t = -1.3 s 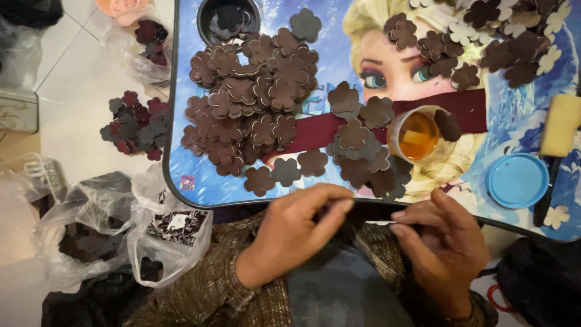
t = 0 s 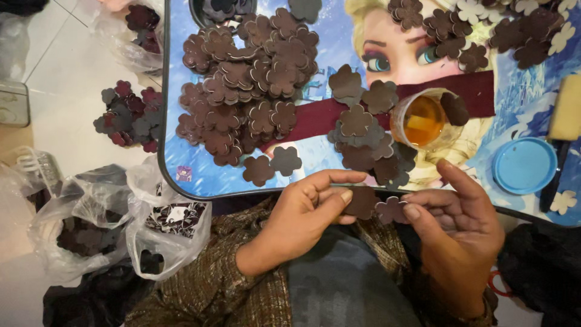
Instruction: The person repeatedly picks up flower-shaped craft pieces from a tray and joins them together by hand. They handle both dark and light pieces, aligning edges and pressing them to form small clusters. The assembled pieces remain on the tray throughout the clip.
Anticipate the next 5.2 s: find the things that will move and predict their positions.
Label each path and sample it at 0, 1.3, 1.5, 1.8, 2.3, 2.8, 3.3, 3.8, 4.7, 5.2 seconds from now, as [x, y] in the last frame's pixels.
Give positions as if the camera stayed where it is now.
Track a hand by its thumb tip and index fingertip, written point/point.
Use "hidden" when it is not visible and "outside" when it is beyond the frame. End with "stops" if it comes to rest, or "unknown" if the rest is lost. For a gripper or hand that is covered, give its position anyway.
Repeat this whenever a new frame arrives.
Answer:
small brown flower cutout: [391, 211] [363, 219] [361, 218] [363, 217] [366, 213] [364, 213] [363, 213] [364, 212] [373, 209] [374, 210]
larger brown flower cutout: [360, 202] [360, 217] [360, 216] [362, 216] [365, 213] [364, 211] [364, 212] [364, 212] [373, 208] [374, 209]
left hand: [347, 196]/[362, 176] [352, 201]/[369, 179] [349, 198]/[366, 176] [357, 208]/[365, 176] [356, 213]/[361, 174] [358, 212]/[358, 172] [355, 212]/[357, 172] [356, 213]/[355, 169] [360, 215]/[355, 163] [361, 216]/[362, 168]
right hand: [412, 208]/[443, 165] [382, 213]/[399, 163] [378, 214]/[400, 164] [376, 213]/[401, 163] [400, 214]/[420, 165] [375, 217]/[397, 164] [372, 219]/[396, 164] [390, 207]/[407, 160] [386, 211]/[411, 157] [388, 214]/[421, 158]

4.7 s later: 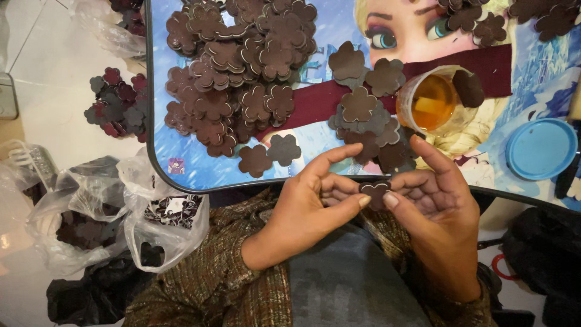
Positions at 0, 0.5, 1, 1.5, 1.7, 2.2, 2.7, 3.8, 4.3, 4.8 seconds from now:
dark brown flower cutout: [468, 88] [468, 88] [468, 88] [468, 88] [468, 88] [468, 88] [462, 83] [452, 87] [459, 93] [458, 94]
left hand: [362, 202]/[357, 147] [364, 203]/[364, 153] [253, 79]/[202, 25] [364, 132]/[364, 79] [401, 142]/[412, 60] [406, 141]/[428, 44] [408, 147]/[427, 56] [416, 136]/[469, 73] [411, 133]/[457, 73] [412, 135]/[453, 77]
right hand: [389, 197]/[416, 140] [392, 200]/[426, 140] [429, 189]/[448, 148] [508, 187]/[538, 157] [474, 172]/[492, 140] [460, 121]/[484, 84] [451, 110]/[523, 57] [463, 96]/[484, 57] [468, 117]/[462, 94] [459, 120]/[461, 94]

